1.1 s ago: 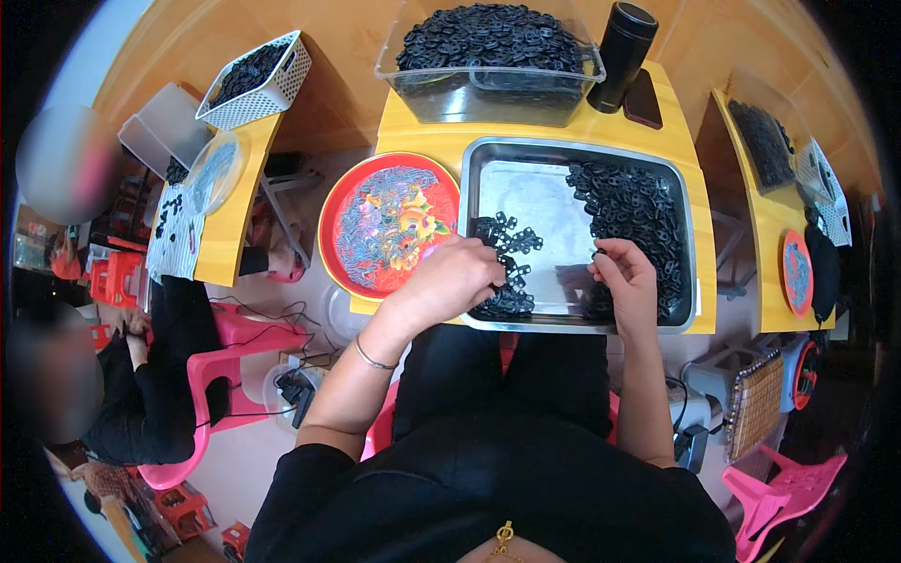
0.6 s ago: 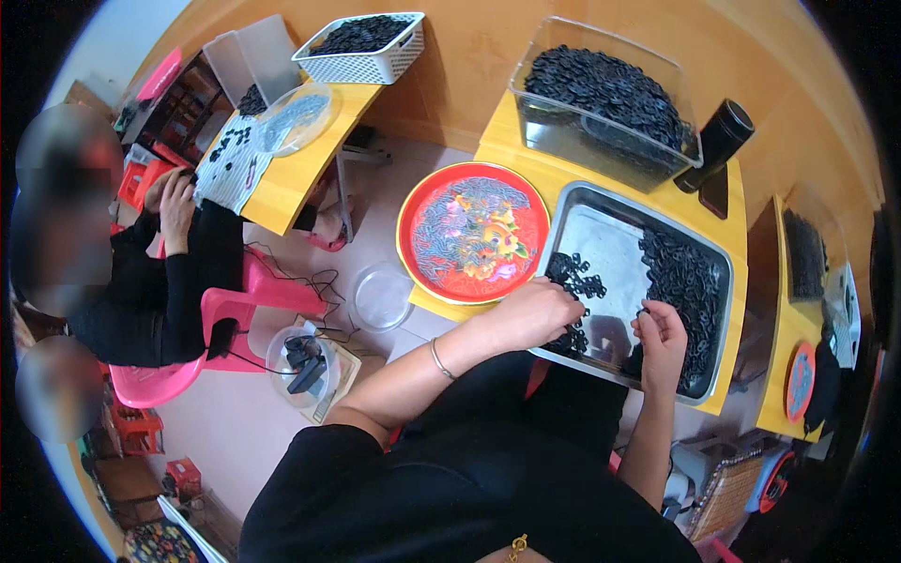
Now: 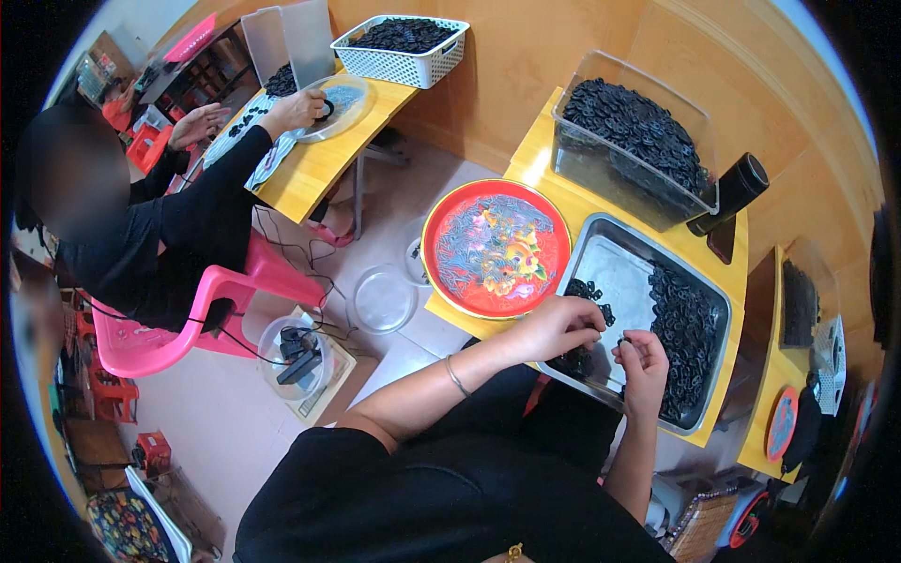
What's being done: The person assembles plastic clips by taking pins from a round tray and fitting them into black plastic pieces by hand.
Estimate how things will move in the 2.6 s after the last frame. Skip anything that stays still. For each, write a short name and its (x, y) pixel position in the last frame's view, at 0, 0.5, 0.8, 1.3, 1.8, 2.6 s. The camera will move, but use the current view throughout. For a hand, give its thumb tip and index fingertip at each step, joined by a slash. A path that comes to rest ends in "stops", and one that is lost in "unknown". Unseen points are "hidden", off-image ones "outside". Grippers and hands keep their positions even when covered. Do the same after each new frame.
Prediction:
black plastic clip piece: hidden (597, 315) (600, 317) (601, 327) (603, 330) (596, 337)
left hand: (597, 336)/(601, 330) (594, 315)/(603, 302) (597, 321)/(608, 303) (597, 329)/(612, 310) (596, 329)/(604, 317) (592, 328)/(591, 310)
right hand: (627, 341)/(629, 332) (619, 337)/(621, 323) (617, 337)/(622, 323) (614, 339)/(617, 325) (612, 339)/(617, 330) (598, 347)/(604, 318)

